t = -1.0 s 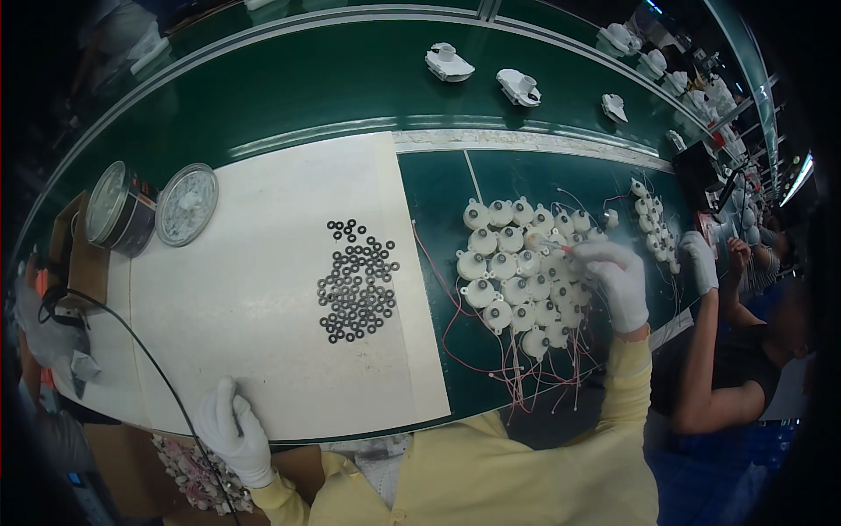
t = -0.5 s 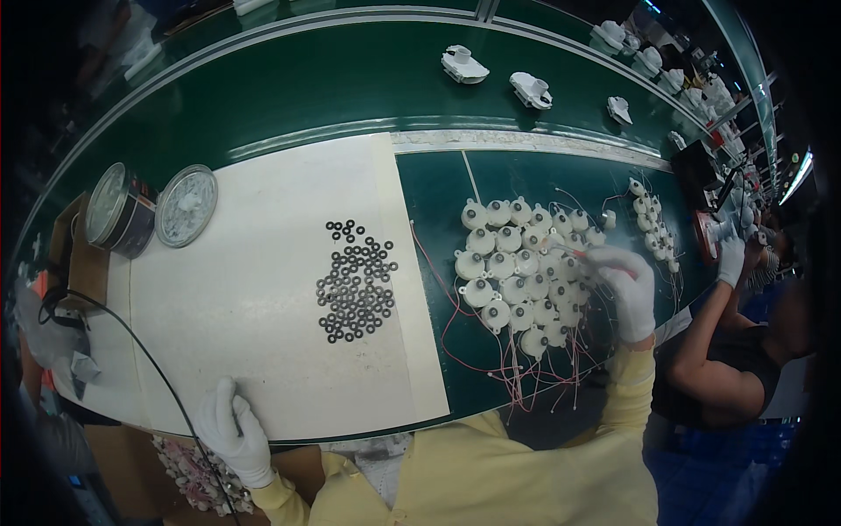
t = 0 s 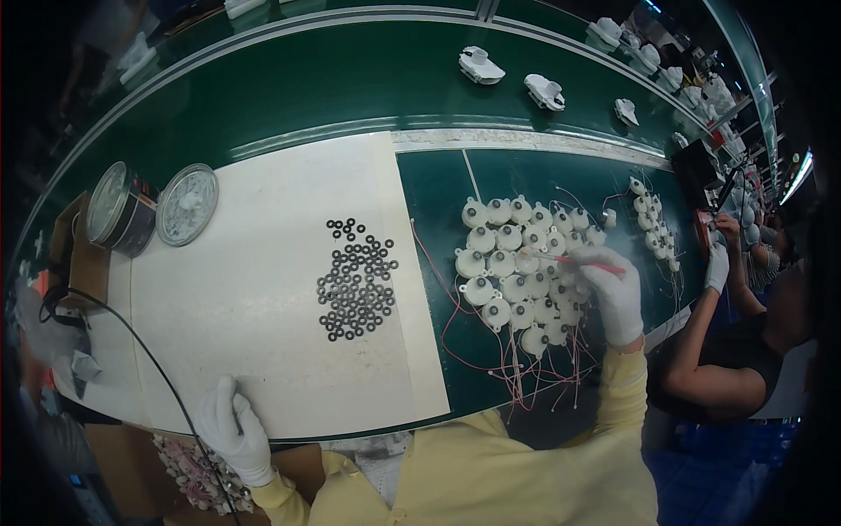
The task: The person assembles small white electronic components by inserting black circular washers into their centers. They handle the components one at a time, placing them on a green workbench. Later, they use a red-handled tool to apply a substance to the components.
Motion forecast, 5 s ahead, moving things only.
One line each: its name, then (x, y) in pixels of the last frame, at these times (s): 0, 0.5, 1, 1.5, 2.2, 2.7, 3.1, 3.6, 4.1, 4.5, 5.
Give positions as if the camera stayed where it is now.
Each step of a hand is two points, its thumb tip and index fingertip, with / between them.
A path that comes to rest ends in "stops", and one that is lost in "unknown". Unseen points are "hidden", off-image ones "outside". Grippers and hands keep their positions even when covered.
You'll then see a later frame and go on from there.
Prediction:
red-handled brush: (568, 260) (567, 256) (564, 260) (565, 262) (560, 264) (564, 282) (560, 289) (568, 300) (561, 311) (565, 313) (596, 318)
right hand: (581, 269)/(570, 254) (580, 268)/(569, 251) (585, 282)/(571, 267) (589, 285)/(571, 269) (590, 283)/(569, 271) (591, 302)/(572, 290) (588, 311)/(569, 299) (594, 322)/(578, 308) (588, 328)/(570, 318) (590, 332)/(575, 322) (612, 342)/(604, 327)

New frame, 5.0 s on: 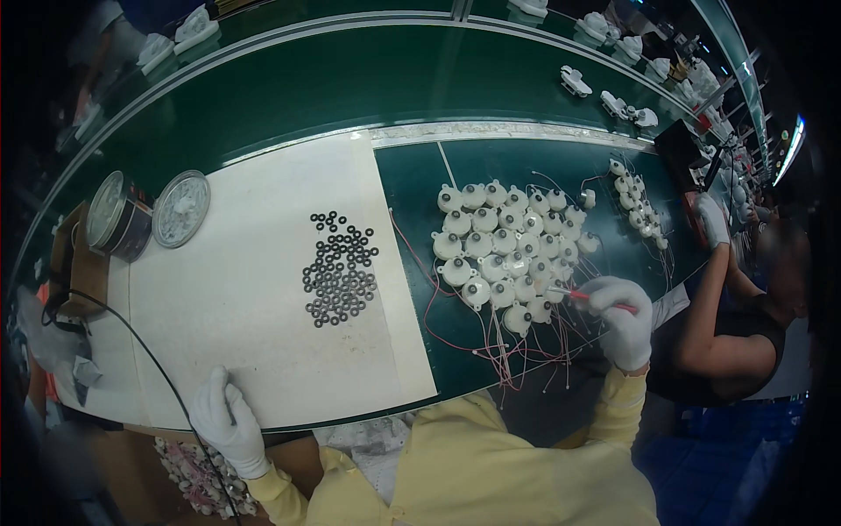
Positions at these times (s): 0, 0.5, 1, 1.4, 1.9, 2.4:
red-handled brush: (581, 296) (564, 322) (561, 319) (566, 323) (571, 331) (578, 327)
right hand: (600, 318)/(589, 304) (582, 344)/(574, 333) (576, 340)/(569, 330) (581, 346)/(575, 332) (587, 351)/(578, 341) (595, 347)/(587, 337)

